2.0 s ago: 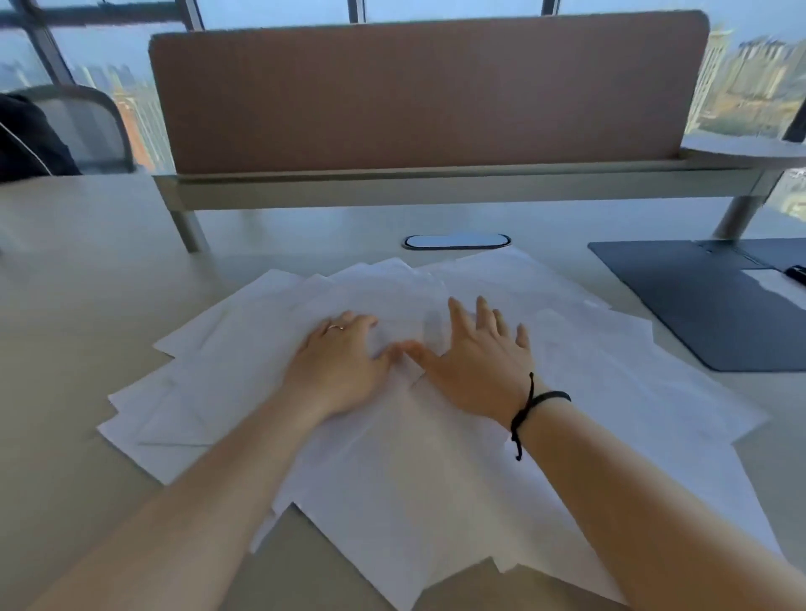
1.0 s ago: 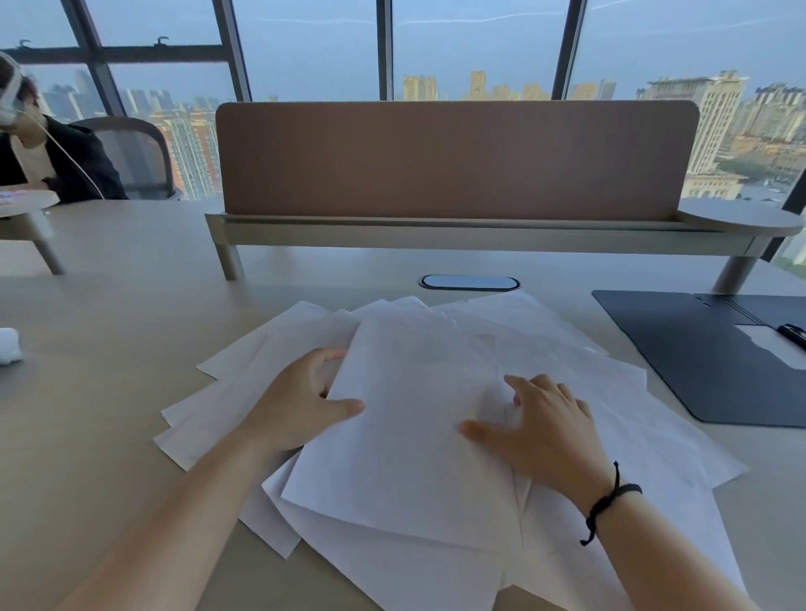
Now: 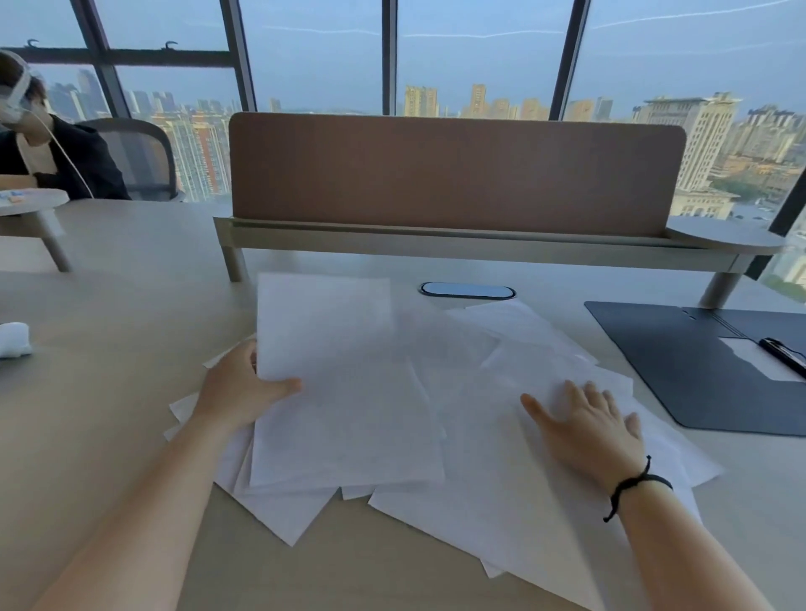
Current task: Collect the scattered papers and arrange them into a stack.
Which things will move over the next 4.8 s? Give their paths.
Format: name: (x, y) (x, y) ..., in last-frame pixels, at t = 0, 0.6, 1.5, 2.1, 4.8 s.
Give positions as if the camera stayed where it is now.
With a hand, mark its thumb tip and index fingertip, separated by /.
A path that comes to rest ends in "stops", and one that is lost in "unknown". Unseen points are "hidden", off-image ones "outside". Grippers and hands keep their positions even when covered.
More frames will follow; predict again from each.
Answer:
white paper sheets: (353, 397) (418, 434) (434, 456) (422, 441) (359, 430)
left hand: (306, 383)/(287, 356) (383, 396)/(328, 358) (361, 398)/(356, 382) (340, 372)/(354, 359) (324, 368)/(333, 365)
right hand: (526, 394)/(567, 377) (470, 381)/(519, 357) (493, 418)/(488, 397) (523, 385)/(523, 400) (465, 442)/(514, 389)

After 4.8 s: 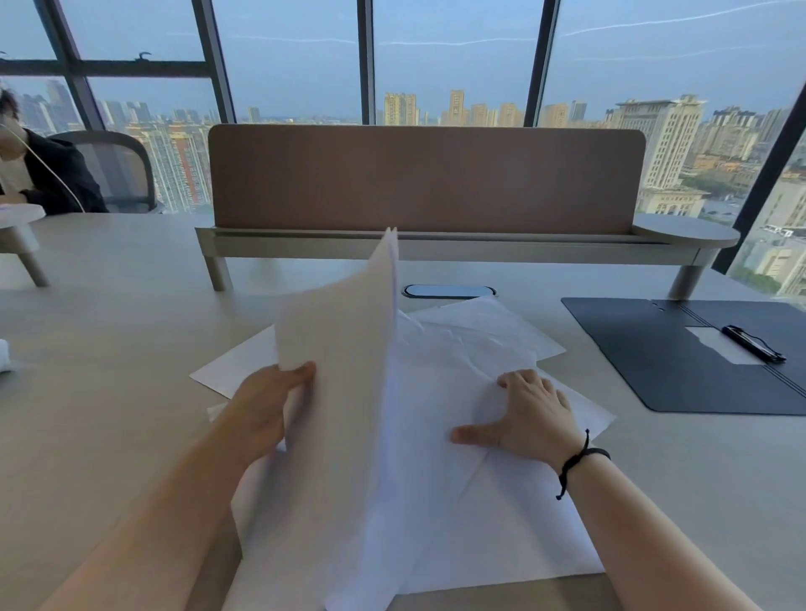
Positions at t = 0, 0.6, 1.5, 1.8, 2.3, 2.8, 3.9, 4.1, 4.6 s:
white paper sheets: (346, 428) (395, 444) (350, 389) (324, 397) (365, 409) (383, 436) (384, 408) (383, 415) (393, 412)
left hand: (311, 371)/(319, 368) (335, 378)/(347, 382) (272, 352)/(275, 340) (280, 354)/(292, 348) (286, 348)/(298, 342) (337, 383)/(343, 388) (305, 348)/(314, 336) (313, 349)/(317, 336) (324, 357)/(313, 328)
right hand: (448, 434)/(494, 383) (500, 374)/(503, 346) (456, 387)/(471, 349) (454, 370)/(464, 377) (486, 376)/(474, 372) (495, 371)/(483, 379) (469, 402)/(450, 388) (470, 376)/(447, 386) (474, 350)/(441, 364)

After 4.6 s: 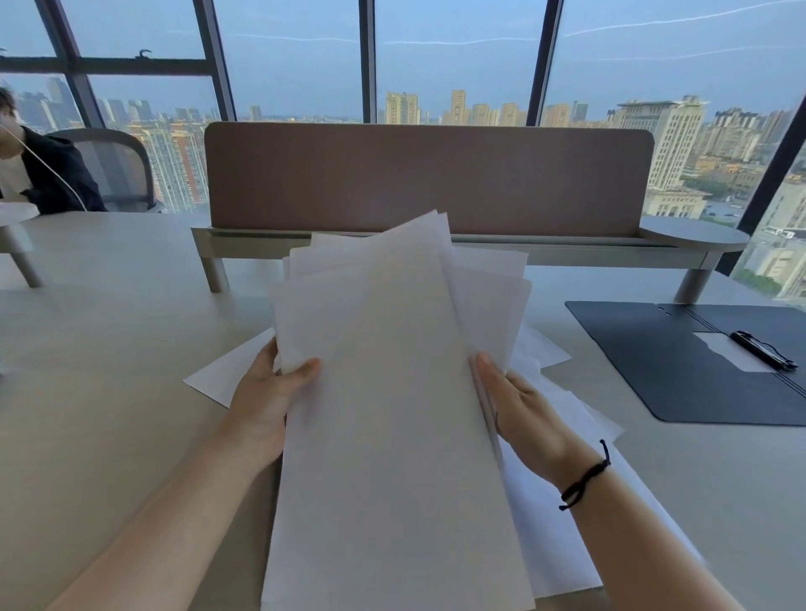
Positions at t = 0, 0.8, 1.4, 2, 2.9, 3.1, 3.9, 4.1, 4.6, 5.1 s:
white paper sheets: (393, 422) (396, 389) (431, 170) (433, 326) (242, 307) (293, 311) (288, 316) (276, 309) (261, 303) (322, 329)
left hand: (321, 364)/(310, 333) (307, 351)/(314, 337) (330, 160)/(310, 111) (374, 343)/(375, 328) (251, 340)/(259, 344) (264, 346)/(287, 349) (270, 351)/(290, 345) (271, 346)/(281, 340) (252, 342)/(267, 343) (286, 341)/(300, 342)
right hand: (478, 358)/(443, 373) (493, 416)/(467, 390) (491, 251)/(494, 224) (507, 355)/(508, 362) (495, 397)/(531, 371) (463, 405)/(512, 373) (421, 478)/(434, 407) (424, 465)/(471, 416) (473, 366)/(492, 396) (445, 411)/(495, 378)

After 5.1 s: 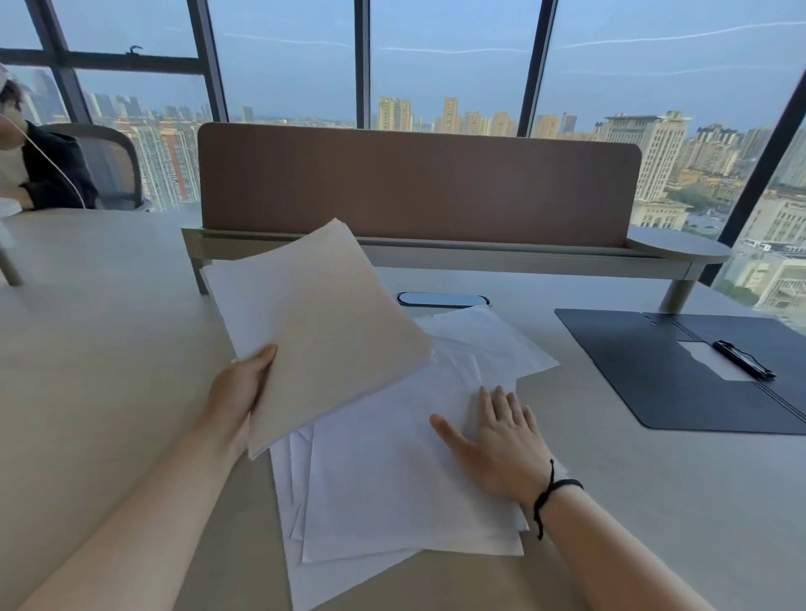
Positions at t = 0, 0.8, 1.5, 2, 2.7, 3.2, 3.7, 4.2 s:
white paper sheets: (315, 334) (297, 325) (282, 324) (295, 324) (332, 348) (322, 341) (353, 387) (384, 391)
left hand: (277, 345)/(292, 346) (266, 360)/(287, 342) (270, 353)/(293, 346) (271, 359)/(293, 353) (278, 348)/(295, 349) (278, 350)/(295, 352) (281, 356)/(301, 352) (311, 368)/(321, 363)
right hand: (437, 417)/(487, 384) (482, 387)/(534, 421) (478, 412)/(525, 385) (485, 361)/(519, 368) (470, 394)/(488, 375) (462, 392)/(498, 376) (442, 430)/(434, 420) (482, 399)/(468, 384)

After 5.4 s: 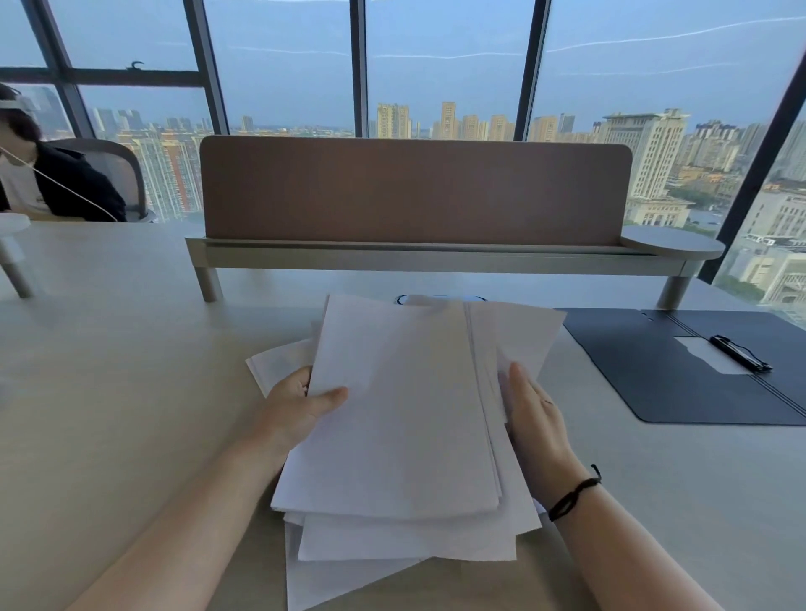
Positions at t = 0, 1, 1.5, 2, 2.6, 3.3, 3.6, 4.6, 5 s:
white paper sheets: (403, 416) (383, 416) (372, 356) (384, 370) (423, 309) (425, 353) (353, 329) (269, 333) (282, 333)
left hand: (350, 392)/(341, 375) (324, 395)/(325, 370) (310, 362)/(317, 352) (324, 362)/(329, 345) (366, 276)/(363, 264) (384, 345)/(387, 331) (317, 332)/(324, 332) (273, 358)/(284, 344) (307, 350)/(305, 365)
right hand: (515, 368)/(482, 373) (514, 374)/(492, 369) (447, 408)/(430, 382) (476, 393)/(477, 383) (489, 282)/(482, 262) (468, 349)/(460, 336) (504, 323)/(475, 350) (512, 405)/(537, 374) (513, 430)/(545, 389)

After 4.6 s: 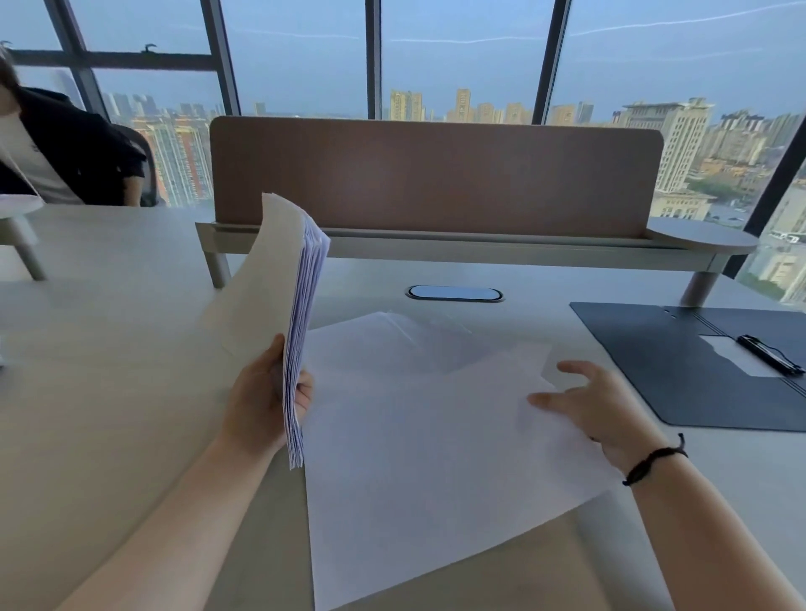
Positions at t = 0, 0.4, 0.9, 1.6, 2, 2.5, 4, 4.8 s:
white paper sheets: (277, 321) (291, 322) (294, 316) (308, 318) (342, 337) (367, 362) (430, 344) (474, 385)
left hand: (281, 348)/(292, 333) (317, 340)/(314, 356) (298, 336)/(318, 350) (296, 337)/(308, 330) (311, 344)/(319, 344) (337, 354)/(348, 360) (385, 361)/(338, 298) (392, 291)/(409, 279)
right hand: (528, 403)/(554, 370) (530, 429)/(563, 386) (544, 391)/(528, 370) (490, 382)/(509, 374) (474, 362)/(505, 377) (456, 353)/(457, 386) (552, 351)/(548, 335) (651, 314)/(603, 306)

